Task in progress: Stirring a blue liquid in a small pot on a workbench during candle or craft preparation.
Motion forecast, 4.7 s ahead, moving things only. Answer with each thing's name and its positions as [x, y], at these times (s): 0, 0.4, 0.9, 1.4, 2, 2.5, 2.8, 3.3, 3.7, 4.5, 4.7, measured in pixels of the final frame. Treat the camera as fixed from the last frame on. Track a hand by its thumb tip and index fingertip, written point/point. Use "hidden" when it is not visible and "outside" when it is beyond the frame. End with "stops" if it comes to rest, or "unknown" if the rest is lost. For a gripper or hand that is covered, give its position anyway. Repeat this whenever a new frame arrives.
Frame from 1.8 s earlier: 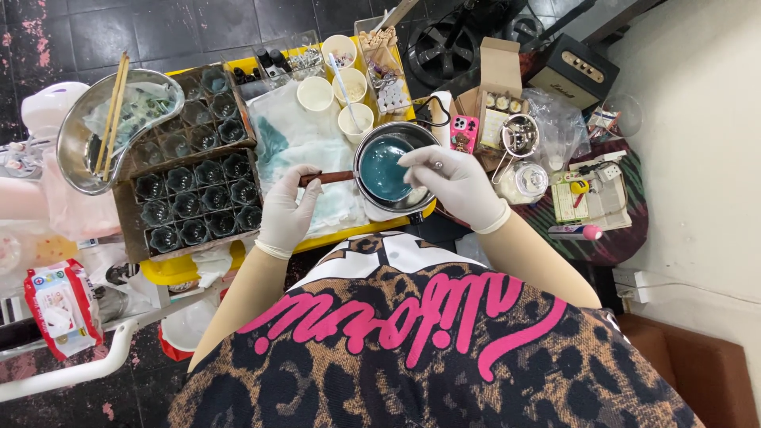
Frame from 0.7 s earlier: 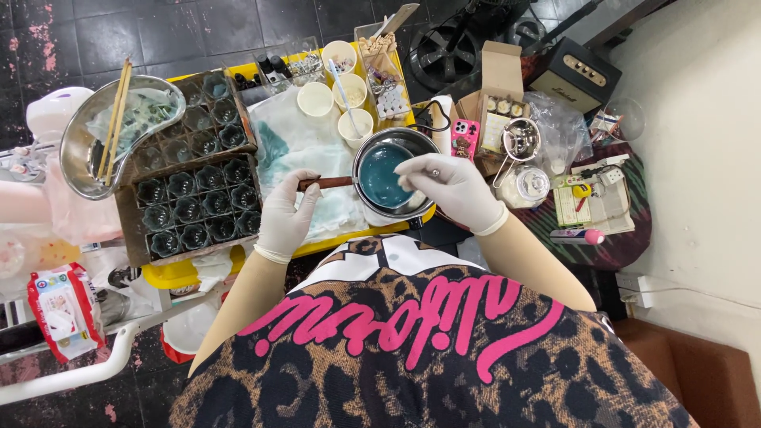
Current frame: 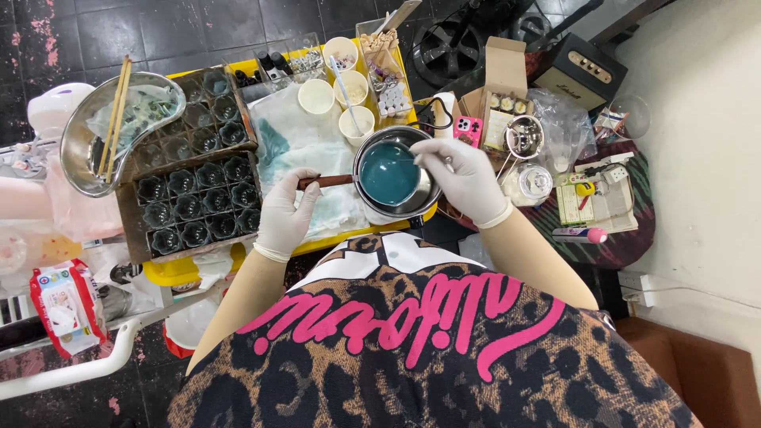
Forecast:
long metal stirring spoon: [432, 165] [433, 168] [433, 177] [426, 187] [413, 186] [416, 184] [434, 172] [429, 166] [411, 178] [430, 167] [420, 178]
right hand: [423, 159]/[414, 153] [424, 166]/[413, 158] [429, 170]/[417, 163] [420, 182]/[410, 176] [403, 188]/[394, 181] [411, 183]/[400, 176] [429, 165]/[421, 155] [423, 164]/[415, 155] [400, 186]/[390, 180] [437, 159]/[421, 148] [420, 172]/[403, 169]

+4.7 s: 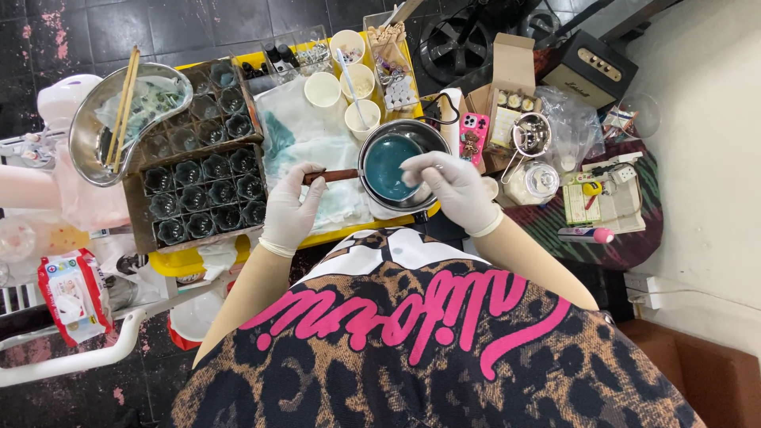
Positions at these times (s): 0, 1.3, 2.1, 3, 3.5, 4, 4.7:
long metal stirring spoon: [426, 175] [425, 164] [438, 167] [427, 163] [427, 170] [417, 177] [410, 161]
right hand: [426, 168]/[408, 165] [420, 169]/[408, 157] [445, 161]/[434, 152] [424, 167]/[413, 163] [425, 175]/[412, 171] [412, 179]/[399, 174] [404, 168]/[392, 162]

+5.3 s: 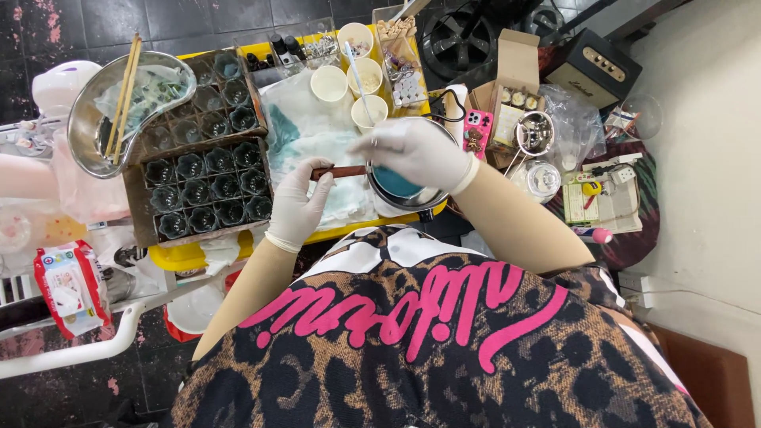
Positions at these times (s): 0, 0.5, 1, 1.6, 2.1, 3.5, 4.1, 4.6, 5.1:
long metal stirring spoon: [372, 147] [434, 139] [430, 123] [410, 148] [419, 151] [493, 129] [487, 128] [483, 131] [493, 138]
left hand: [330, 178]/[329, 165] [331, 180]/[329, 166] [326, 179]/[326, 165] [327, 178]/[325, 164] [327, 175]/[326, 162] [331, 168]/[326, 152] stops
right hand: [366, 165]/[354, 157] [440, 136]/[424, 130] [426, 120]/[413, 110] [401, 153]/[391, 145] [412, 159]/[400, 155] [515, 114]/[509, 103] [508, 111]/[503, 100] [526, 111]/[522, 96] [532, 128]/[535, 114]

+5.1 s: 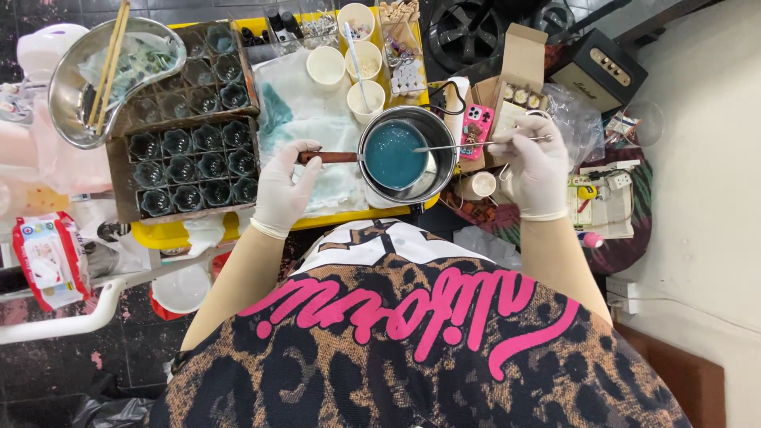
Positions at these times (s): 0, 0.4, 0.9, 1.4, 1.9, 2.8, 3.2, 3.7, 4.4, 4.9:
long metal stirring spoon: [482, 144] [491, 136] [466, 136] [478, 147] [467, 146] [485, 146] [490, 144] [432, 158] [415, 169] [413, 175]
small fluted glass cup: [221, 38] [221, 38] hidden hidden hidden [278, 81] [351, 129] [367, 150] [363, 144] [363, 143]
left hand: [317, 162]/[316, 146] [301, 159]/[296, 134] [235, 51]/[200, 40] [242, 46]/[202, 31] [242, 48]/[208, 54] [300, 104]/[269, 61] [353, 155]/[352, 108] [367, 171]/[376, 134] [363, 163]/[364, 128] [361, 163]/[362, 127]
right hand: [520, 137]/[525, 123] [532, 126]/[535, 111] [504, 127]/[503, 117] [518, 144]/[520, 133] [509, 140]/[506, 132] [534, 140]/[535, 128] [544, 136]/[542, 128] [472, 161]/[468, 164] [429, 183]/[425, 183] [429, 186]/[424, 193]

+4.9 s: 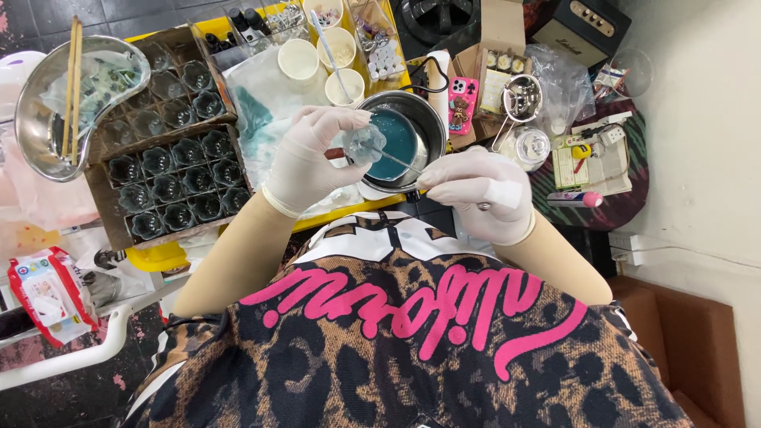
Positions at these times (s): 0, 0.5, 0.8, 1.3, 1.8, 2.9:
long metal stirring spoon: [423, 174] [425, 162] [425, 162] [420, 172] [424, 164] [431, 151]
right hand: [440, 183]/[437, 191] [442, 175]/[441, 181] [443, 176]/[440, 179] [432, 187]/[432, 187] [438, 179]/[438, 183] [469, 148]/[467, 141]

